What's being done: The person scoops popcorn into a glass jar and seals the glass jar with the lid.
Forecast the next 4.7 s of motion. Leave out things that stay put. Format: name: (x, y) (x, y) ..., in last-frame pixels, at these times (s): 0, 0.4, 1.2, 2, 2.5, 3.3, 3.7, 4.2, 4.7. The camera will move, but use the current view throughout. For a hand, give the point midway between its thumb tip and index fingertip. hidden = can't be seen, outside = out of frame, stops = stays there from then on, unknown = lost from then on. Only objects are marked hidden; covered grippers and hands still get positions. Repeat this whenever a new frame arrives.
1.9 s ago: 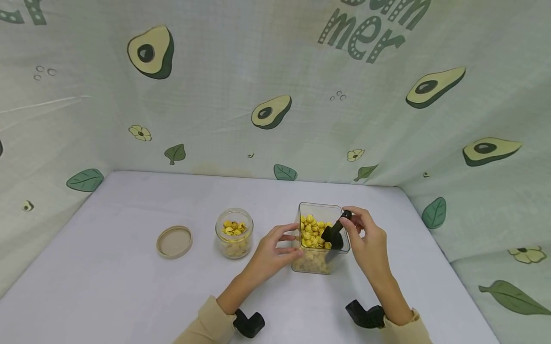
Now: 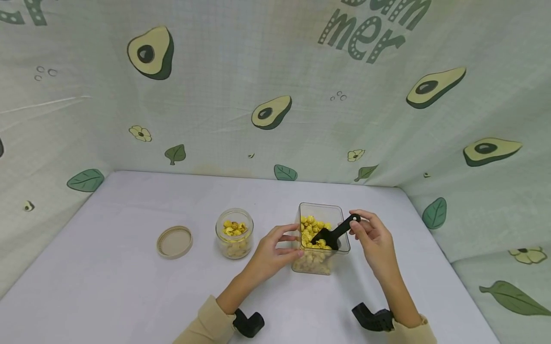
right hand: (355, 219) (350, 222) (356, 223) (358, 230) (358, 232) (368, 229) (367, 228) (373, 229) (374, 226)

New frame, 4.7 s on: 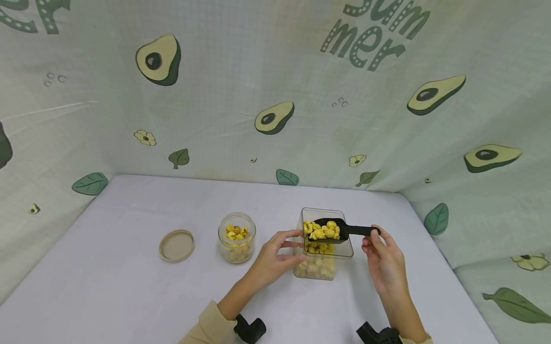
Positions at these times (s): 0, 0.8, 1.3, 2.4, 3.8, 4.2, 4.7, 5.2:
black plastic scoop: (342, 229) (341, 229) (340, 230) (312, 209) (266, 215) (260, 216) (276, 210) (308, 208)
left hand: (306, 247) (306, 248) (306, 249) (260, 239) (227, 238) (226, 238) (226, 237) (227, 232)
right hand: (376, 231) (376, 232) (373, 231) (348, 209) (292, 206) (285, 203) (306, 197) (344, 197)

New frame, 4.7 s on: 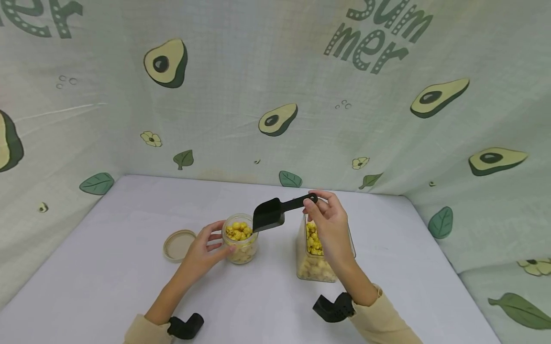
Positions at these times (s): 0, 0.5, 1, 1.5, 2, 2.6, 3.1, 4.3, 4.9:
black plastic scoop: (279, 210) (311, 208) (346, 215) (346, 224) (337, 228) (338, 229) (337, 231) (329, 229) (327, 235)
left hand: (229, 237) (230, 232) (271, 234) (301, 242) (308, 244) stops
right hand: (309, 198) (347, 198) (379, 205) (358, 215) (343, 221) (357, 218) (359, 220) (349, 219) (343, 225)

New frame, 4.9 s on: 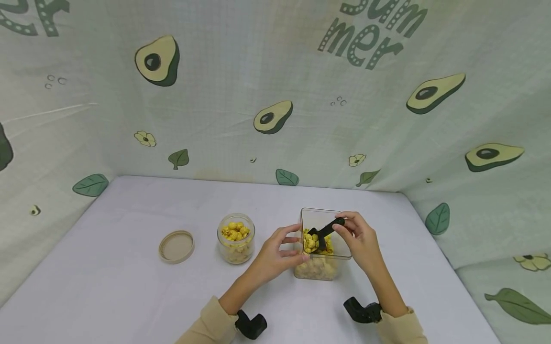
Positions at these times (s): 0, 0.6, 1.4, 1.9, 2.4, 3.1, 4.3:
black plastic scoop: (323, 234) (328, 232) (329, 232) (333, 231) (338, 230) (341, 228) (340, 224)
right hand: (339, 223) (353, 222) (356, 226) (365, 227) (373, 229) stops

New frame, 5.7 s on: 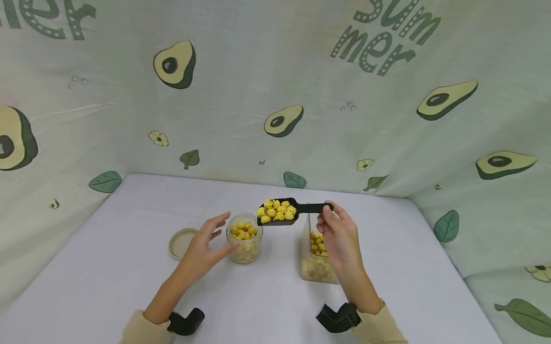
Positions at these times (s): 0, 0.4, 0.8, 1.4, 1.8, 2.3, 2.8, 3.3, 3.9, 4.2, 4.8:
black plastic scoop: (294, 209) (281, 214) (274, 215) (274, 213) (271, 211) (251, 216) (285, 209) (266, 218) (312, 208) (334, 213) (346, 220)
right hand: (327, 206) (313, 207) (303, 209) (298, 207) (295, 206) (266, 212) (304, 206) (282, 217) (344, 205) (368, 210) (380, 218)

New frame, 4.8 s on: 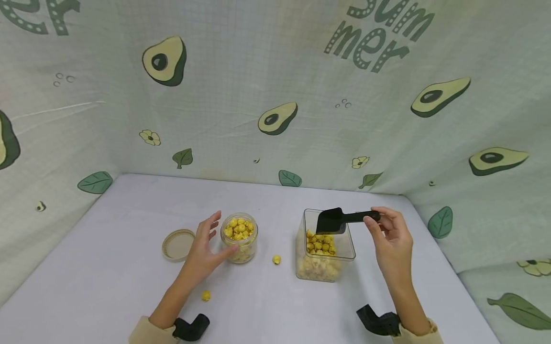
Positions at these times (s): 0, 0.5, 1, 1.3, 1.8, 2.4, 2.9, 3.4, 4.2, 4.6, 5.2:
black plastic scoop: (341, 219) (340, 224) (338, 226) (332, 230) (327, 226) (331, 224) (338, 223) (343, 220) (316, 207) (288, 204) (272, 213)
left hand: (229, 231) (283, 239) (309, 245) (311, 247) (310, 247) (310, 247) (310, 246) (309, 247) (237, 231) (224, 235) (228, 239)
right hand: (375, 216) (364, 220) (356, 221) (351, 224) (351, 222) (363, 222) (372, 223) (379, 222) (354, 205) (324, 200) (302, 207)

